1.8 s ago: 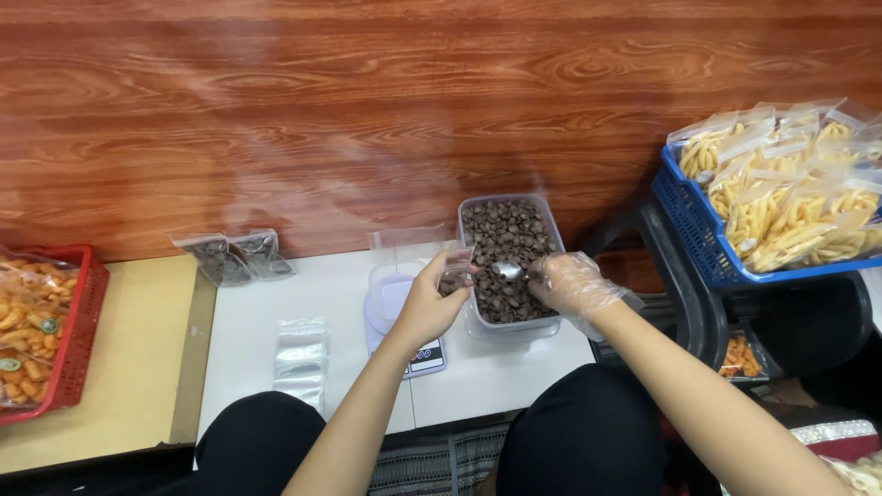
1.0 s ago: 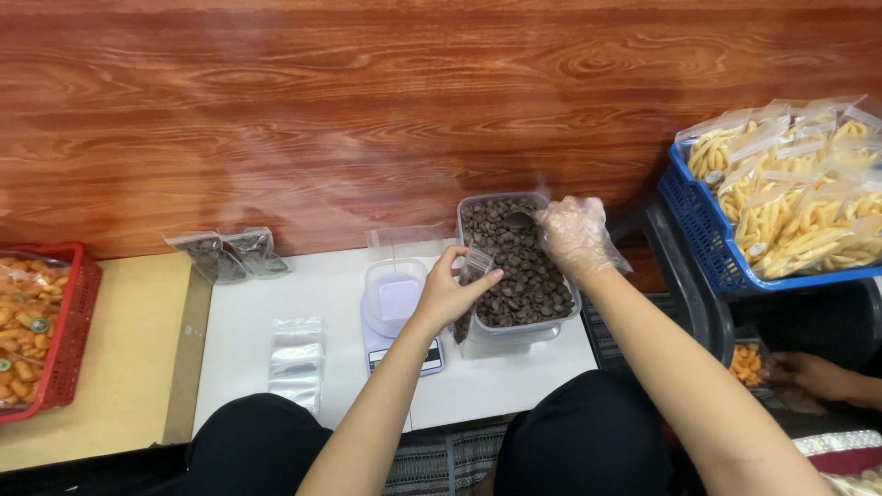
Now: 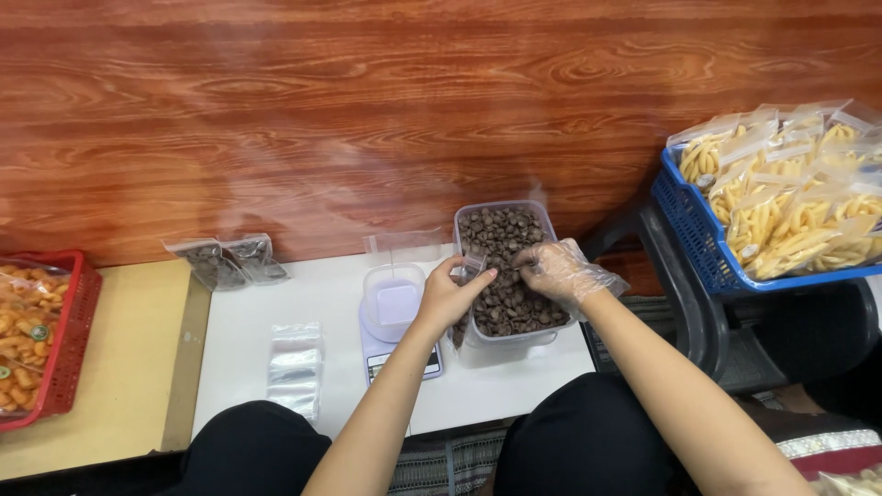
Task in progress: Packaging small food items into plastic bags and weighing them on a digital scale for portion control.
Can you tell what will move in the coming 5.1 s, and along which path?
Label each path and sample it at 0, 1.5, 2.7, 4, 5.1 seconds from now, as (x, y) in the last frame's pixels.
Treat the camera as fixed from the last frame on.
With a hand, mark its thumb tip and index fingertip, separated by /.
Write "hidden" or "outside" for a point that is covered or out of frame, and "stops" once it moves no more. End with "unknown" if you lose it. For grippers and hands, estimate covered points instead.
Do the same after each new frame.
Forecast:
metal spoon: (515, 263) (531, 197) (519, 279) (546, 195) hidden
small clear zip bag of dark brown snack pieces: (466, 285) (472, 245) (468, 280) (504, 242) (471, 285)
left hand: (497, 273)/(466, 264) (505, 251)/(464, 220) (498, 273)/(466, 254) (535, 256)/(493, 215) (501, 302)/(486, 277)
right hand: (522, 268)/(519, 266) (552, 197)/(548, 194) (514, 279)/(513, 277) (567, 194)/(575, 194) (491, 277)/(481, 276)

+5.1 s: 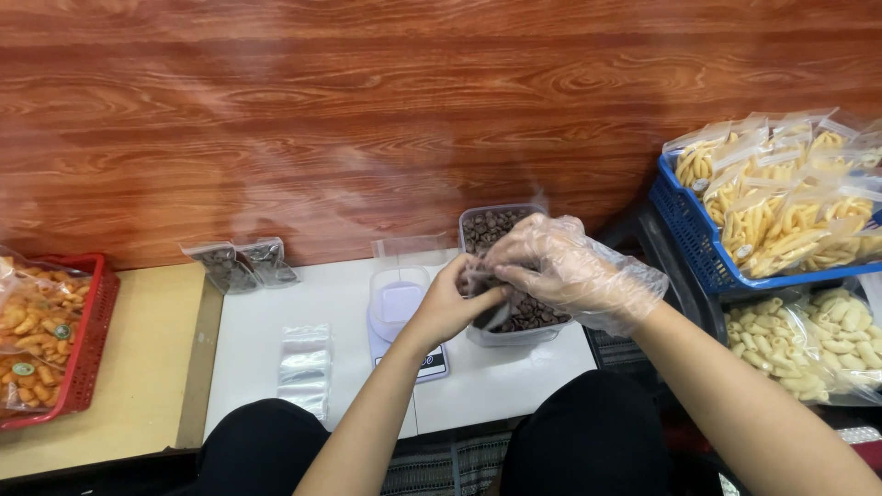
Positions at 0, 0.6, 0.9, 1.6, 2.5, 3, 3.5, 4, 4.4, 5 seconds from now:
small clear zip bag of dark brown snack pieces: (480, 282) (477, 300) (472, 303) (467, 297) (431, 292) (384, 256) (397, 297) (388, 312) stops
left hand: (508, 299)/(493, 276) (516, 306)/(497, 289) (510, 305)/(491, 280) (507, 308)/(486, 283) (469, 274)/(454, 268) (347, 239)/(342, 211) (381, 310)/(375, 305) (340, 301)/(330, 288) (350, 340)/(334, 307) (351, 345)/(331, 300)
right hand: (498, 273)/(489, 272) (498, 291)/(488, 297) (507, 299)/(487, 298) (499, 298)/(488, 304) (468, 280)/(457, 262) (419, 240)/(407, 232) (415, 295)/(409, 288) (423, 307)/(411, 301) (438, 290)/(428, 284) (421, 305)/(407, 304)

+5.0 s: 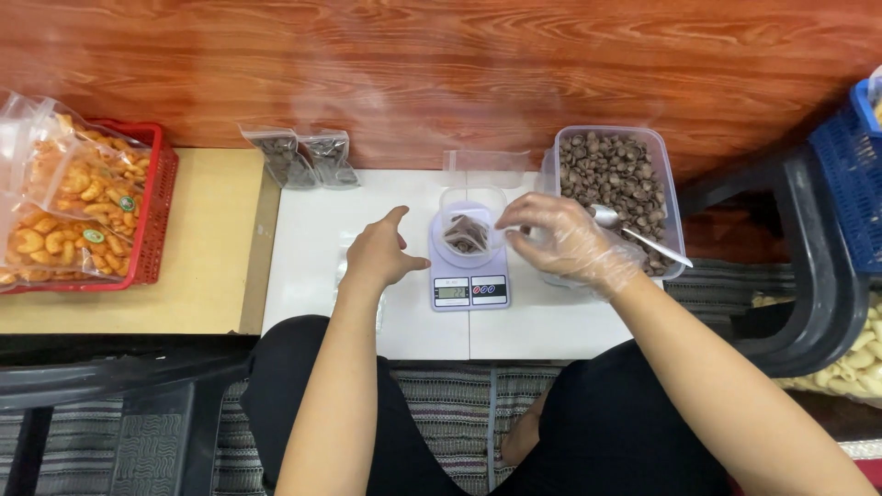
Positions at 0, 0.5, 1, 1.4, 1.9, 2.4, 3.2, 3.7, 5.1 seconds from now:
metal spoon: (634, 234) (634, 234) (652, 233) (659, 233) (671, 196) (668, 210) (832, 144) (835, 112) hidden
small clear zip bag of dark brown snack pieces: (466, 234) (464, 237) (538, 203) (605, 243) (578, 250) (572, 227) (671, 174) (651, 173) (571, 236)
left hand: (420, 264)/(401, 211) (432, 279)/(414, 216) (573, 221)/(583, 191) (631, 227)/(642, 193) (627, 249)/(595, 221) (621, 224)/(585, 204) (709, 193)/(677, 144) (700, 172)/(668, 126) (598, 261)/(591, 236)
right hand: (509, 232)/(494, 229) (479, 262)/(473, 258) (564, 203)/(560, 195) (638, 244)/(638, 240) (668, 199)/(672, 203) (651, 212)/(642, 218) (785, 148)/(775, 143) (771, 129)/(792, 128) (633, 226)/(628, 205)

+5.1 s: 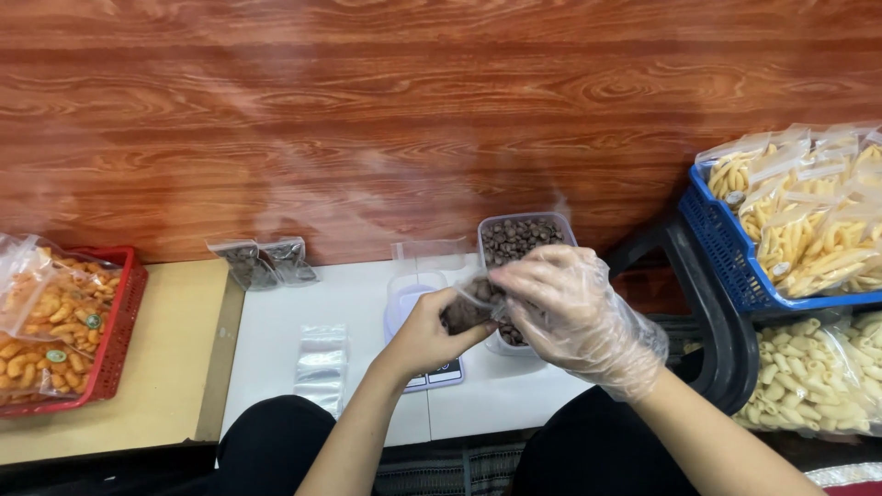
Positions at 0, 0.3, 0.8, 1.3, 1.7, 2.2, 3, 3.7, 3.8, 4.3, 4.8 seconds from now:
small clear zip bag of dark brown snack pieces: (470, 309) (464, 314) (459, 316) (450, 315) (445, 321) (442, 335) (430, 316) (427, 325) (428, 312) (413, 269) (418, 282)
left hand: (500, 327)/(494, 306) (499, 322)/(489, 290) (487, 330)/(480, 300) (483, 313)/(478, 296) (480, 316)/(468, 301) (479, 324)/(468, 310) (457, 294)/(446, 293) (456, 293)/(442, 294) (450, 286)/(441, 271) (415, 242)/(419, 235) (399, 295)/(381, 288)
right hand: (505, 295)/(493, 280) (504, 309)/(484, 302) (509, 311)/(509, 327) (495, 321)/(484, 313) (473, 332)/(453, 323) (470, 350)/(449, 333) (463, 317)/(455, 316) (451, 323)/(452, 335) (450, 292)/(445, 292) (429, 259)/(432, 251) (437, 280)/(437, 276)

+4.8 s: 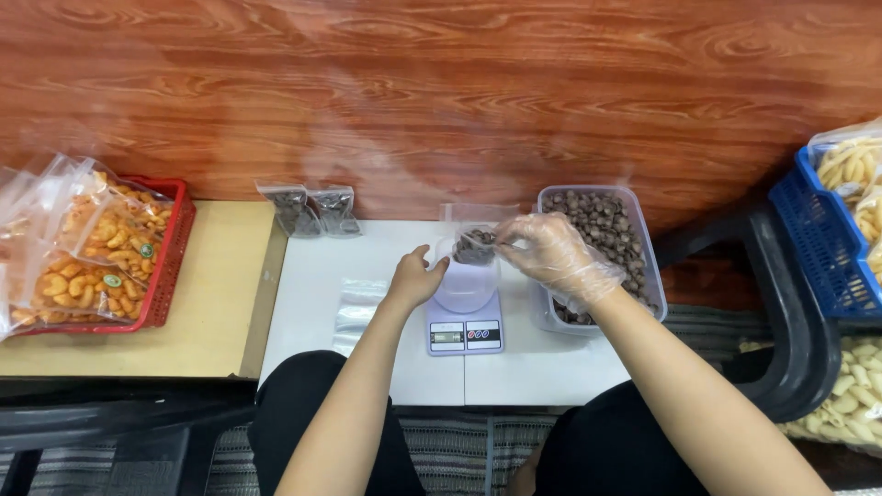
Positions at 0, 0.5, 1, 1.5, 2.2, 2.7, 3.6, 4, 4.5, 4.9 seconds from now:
metal spoon: hidden (601, 279) (601, 279) (601, 279) (601, 279) (601, 279) (588, 262) (589, 265) (587, 268) (602, 253)
small clear zip bag of dark brown snack pieces: (475, 247) (469, 274) (469, 280) (469, 279) (469, 279) (484, 240) (550, 294) (548, 301) (545, 306) (554, 296)
left hand: (446, 258)/(426, 249) (441, 267)/(439, 266) (425, 258)/(409, 257) (393, 238)/(376, 231) (469, 310)/(465, 262) (520, 255)/(479, 213) (589, 300)/(546, 273) (572, 295)/(550, 245) (570, 290)/(551, 267) (576, 297)/(561, 270)
right hand: (497, 247)/(498, 243) (492, 283)/(487, 278) (493, 290)/(483, 284) (523, 252)/(522, 241) (497, 285)/(486, 276) (501, 242)/(503, 240) (611, 270)/(613, 275) (611, 266)/(604, 265) (609, 271)/(603, 268) (622, 254)/(617, 248)

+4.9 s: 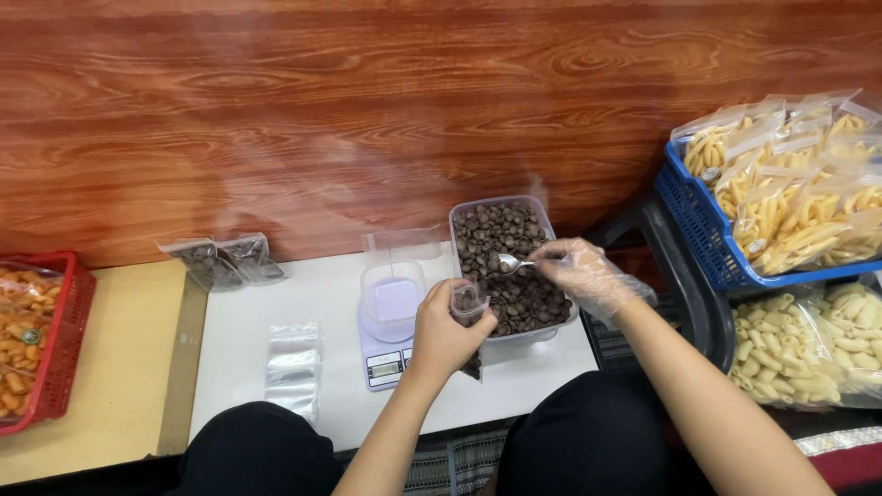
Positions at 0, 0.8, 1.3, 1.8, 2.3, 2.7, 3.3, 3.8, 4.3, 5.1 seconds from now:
metal spoon: (518, 263) (534, 226) (527, 239) (529, 240) (499, 252) (497, 262) (496, 253) (520, 213) hidden hidden
small clear zip bag of dark brown snack pieces: (469, 314) (493, 251) (495, 253) (498, 258) (492, 263) (490, 263) (485, 266) (454, 260) (444, 267) (436, 263)
left hand: (488, 312)/(473, 287) (520, 249)/(486, 220) (532, 261)/(493, 229) (531, 272)/(491, 237) (532, 273)/(490, 239) (527, 275)/(487, 242) (518, 274)/(486, 243) (494, 260)/(450, 236) (487, 277)/(447, 247) (468, 282)/(441, 230)
right hand: (532, 262)/(528, 256) (561, 219)/(559, 218) (558, 228)/(558, 223) (551, 236)/(559, 229) (530, 241)/(540, 242) (531, 248)/(533, 243) (539, 225)/(539, 231) (556, 210)/(552, 203) (478, 269)/(456, 268) (453, 273)/(441, 265)

